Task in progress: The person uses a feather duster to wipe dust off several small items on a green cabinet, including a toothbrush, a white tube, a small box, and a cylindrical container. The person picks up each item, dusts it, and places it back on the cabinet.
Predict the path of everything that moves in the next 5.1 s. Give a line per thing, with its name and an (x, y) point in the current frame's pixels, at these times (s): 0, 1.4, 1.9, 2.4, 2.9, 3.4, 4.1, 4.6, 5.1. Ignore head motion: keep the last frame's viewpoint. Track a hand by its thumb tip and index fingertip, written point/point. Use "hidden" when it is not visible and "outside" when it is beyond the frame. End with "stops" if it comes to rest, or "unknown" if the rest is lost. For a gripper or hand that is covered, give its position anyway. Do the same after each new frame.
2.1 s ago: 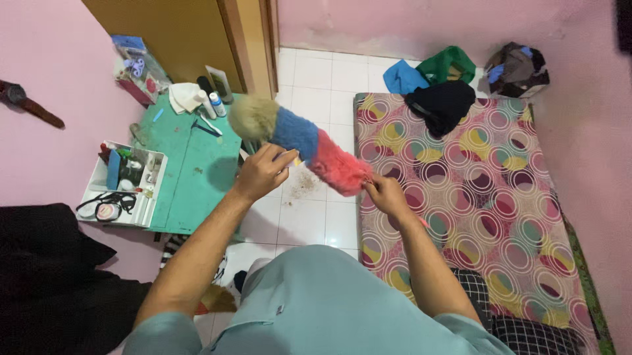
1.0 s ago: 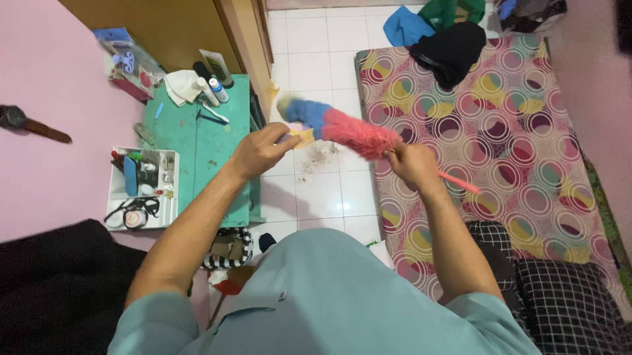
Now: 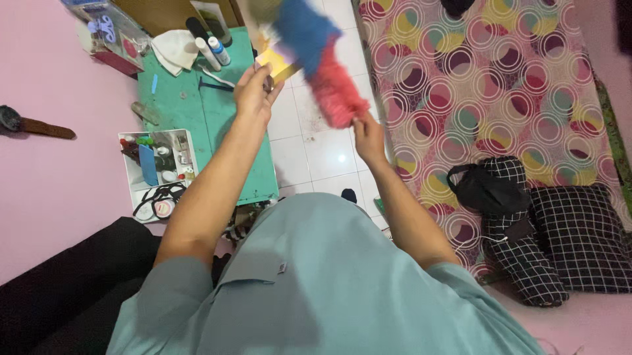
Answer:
multicolored feather duster: (324, 67) (350, 30) (278, 58) (287, 75) (277, 114) (295, 126) (349, 53) (367, 37) (357, 39)
small yellow and pink box: (278, 63) (321, 72) (245, 83) (240, 97) (267, 143) (285, 149) (309, 81) (324, 74) (321, 76)
left hand: (268, 66)/(264, 60) (306, 94)/(280, 59) (262, 91)/(230, 65) (250, 111)/(225, 82) (271, 158)/(266, 127) (287, 163)/(287, 135) (303, 85)/(281, 72) (307, 82)/(298, 85) (302, 82)/(294, 86)
right hand: (356, 117)/(355, 119) (359, 70)/(348, 81) (329, 114)/(332, 121) (334, 129)/(337, 136) (330, 155)/(335, 157) (355, 156)/(359, 154) (387, 106)/(391, 107) (389, 91)/(389, 96) (385, 87)/(384, 92)

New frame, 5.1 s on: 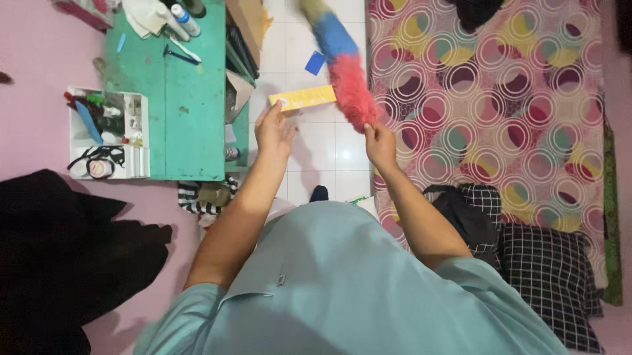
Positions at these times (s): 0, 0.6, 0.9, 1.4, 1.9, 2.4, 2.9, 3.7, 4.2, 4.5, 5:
multicolored feather duster: (345, 69) (366, 90) (354, 73) (362, 60) (295, 58) (308, 67) (313, 68) (312, 77) (279, 29) (281, 30) (235, 77)
small yellow and pink box: (303, 99) (326, 118) (332, 135) (306, 125) (260, 82) (253, 76) (262, 85) (259, 67) (247, 78) (256, 98) (218, 99)
left hand: (281, 102)/(275, 103) (318, 130)/(321, 95) (313, 145)/(325, 111) (287, 122)/(288, 84) (261, 78)/(232, 37) (255, 78)/(236, 56) (262, 83)/(245, 62) (246, 65)/(223, 43) (206, 76)/(202, 51) (220, 96)/(214, 75) (223, 107)/(209, 87)
right hand: (364, 123)/(363, 127) (378, 138)/(376, 139) (362, 126)/(351, 132) (340, 127)/(342, 135) (316, 134)/(317, 142) (332, 140)/(336, 144) (342, 137)/(346, 140) (350, 131)/(354, 140) (298, 91)/(286, 97) (292, 106)/(294, 109) (285, 133)/(288, 135)

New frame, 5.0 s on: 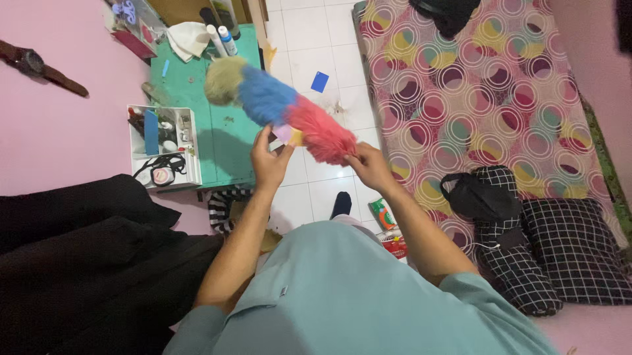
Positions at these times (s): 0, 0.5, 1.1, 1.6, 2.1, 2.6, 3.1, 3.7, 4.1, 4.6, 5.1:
multicolored feather duster: (296, 114) (305, 116) (327, 113) (316, 73) (312, 51) (351, 33) (384, 80) (349, 88) (352, 52) (365, 63) (365, 83)
small yellow and pink box: (288, 135) (292, 132) (302, 121) (303, 90) (307, 73) (318, 75) (310, 69) (291, 88) (323, 108) (326, 110) (332, 99)
left hand: (293, 142)/(280, 126) (298, 138)/(283, 117) (300, 130)/(285, 109) (306, 97)/(293, 79) (311, 81)/(292, 59) (313, 87)/(294, 64) (295, 79)/(279, 64) (268, 92)/(259, 84) (300, 113)/(293, 81) (306, 115)/(286, 77) (325, 114)/(307, 93)
right hand: (348, 157)/(349, 159) (357, 162)/(362, 167) (372, 151)/(372, 151) (378, 112)/(378, 110) (378, 90)/(377, 90) (395, 80)/(393, 76) (410, 110)/(415, 106) (376, 136)/(376, 130) (367, 118)/(354, 124) (364, 124)/(366, 112) (402, 137)/(401, 135)

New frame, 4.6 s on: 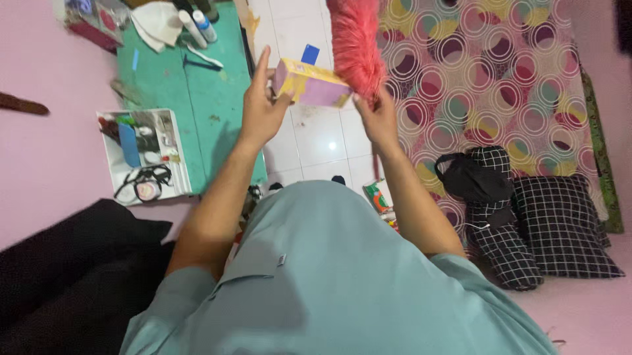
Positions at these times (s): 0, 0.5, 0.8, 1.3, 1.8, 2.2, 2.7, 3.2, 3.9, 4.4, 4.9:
multicolored feather duster: (355, 30) (355, 53) (352, 55) (355, 56) (350, 54) (312, 99) (304, 114) (303, 88) (277, 84) (337, 44) (340, 43)
small yellow and pink box: (312, 85) (318, 73) (320, 79) (309, 105) (285, 105) (267, 110) (264, 123) (291, 133) (278, 112) (304, 76) (294, 74)
left hand: (290, 91)/(266, 47) (311, 90)/(290, 67) (324, 92)/(306, 74) (308, 111)/(286, 91) (281, 111)/(261, 96) (261, 122)/(240, 107) (264, 133)/(245, 115) (278, 145)/(261, 118) (299, 110)/(269, 95) (313, 90)/(282, 74) (297, 96)/(283, 72)
right hand: (354, 100)/(357, 87) (394, 113)/(393, 111) (403, 120)/(401, 118) (399, 117)/(396, 114) (392, 112)/(388, 108) (361, 144)/(360, 139) (347, 160)/(346, 159) (328, 130)/(321, 134) (350, 128)/(348, 124) (389, 100)/(385, 98) (383, 97)/(382, 101)

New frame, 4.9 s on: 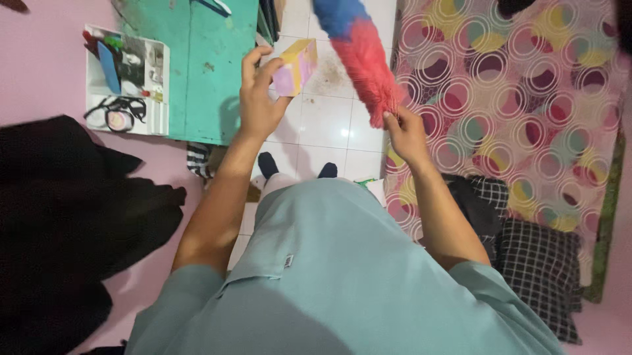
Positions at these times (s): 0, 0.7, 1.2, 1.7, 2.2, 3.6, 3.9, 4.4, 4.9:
multicolored feather duster: (357, 44) (304, 53) (317, 56) (344, 55) (325, 71) (344, 86) (282, 103) (281, 86) (287, 46)
small yellow and pink box: (295, 67) (279, 75) (280, 72) (301, 67) (271, 73) (278, 120) (260, 129) (255, 116) (228, 79)
left hand: (294, 90)/(282, 63) (271, 84)/(280, 70) (270, 87)/(278, 71) (287, 87)/(289, 62) (275, 80)/(254, 70) (258, 128)/(244, 118) (274, 140)/(251, 117) (259, 129)/(242, 102) (235, 93)/(217, 66)
right hand: (386, 114)/(384, 117) (352, 121)/(352, 119) (347, 124)/(347, 121) (378, 123)/(380, 124) (373, 128)/(373, 126) (359, 148)/(357, 149) (333, 162)/(331, 160) (330, 133)/(328, 134) (334, 83)/(335, 83)

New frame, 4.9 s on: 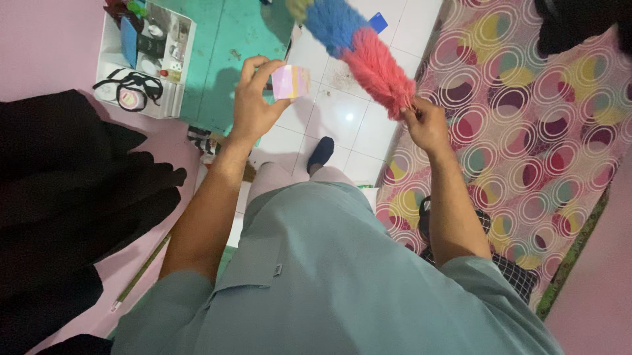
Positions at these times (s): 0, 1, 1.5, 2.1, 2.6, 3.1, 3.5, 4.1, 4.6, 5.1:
multicolored feather duster: (361, 51) (392, 9) (394, 6) outside outside outside outside (353, 19) (413, 3) (485, 22)
small yellow and pink box: (290, 82) outside outside outside stops
small clear cylindrical glass bottle: outside outside outside outside outside outside outside outside outside (451, 11)
left hand: (293, 100)/(284, 65) outside outside outside outside outside outside outside outside (445, 18)/(454, 1)
right hand: (400, 111)/(401, 110) (391, 69)/(387, 71) (393, 68)/(390, 71) outside outside outside outside (359, 55)/(364, 45) (411, 113)/(425, 94) (456, 116)/(474, 95)

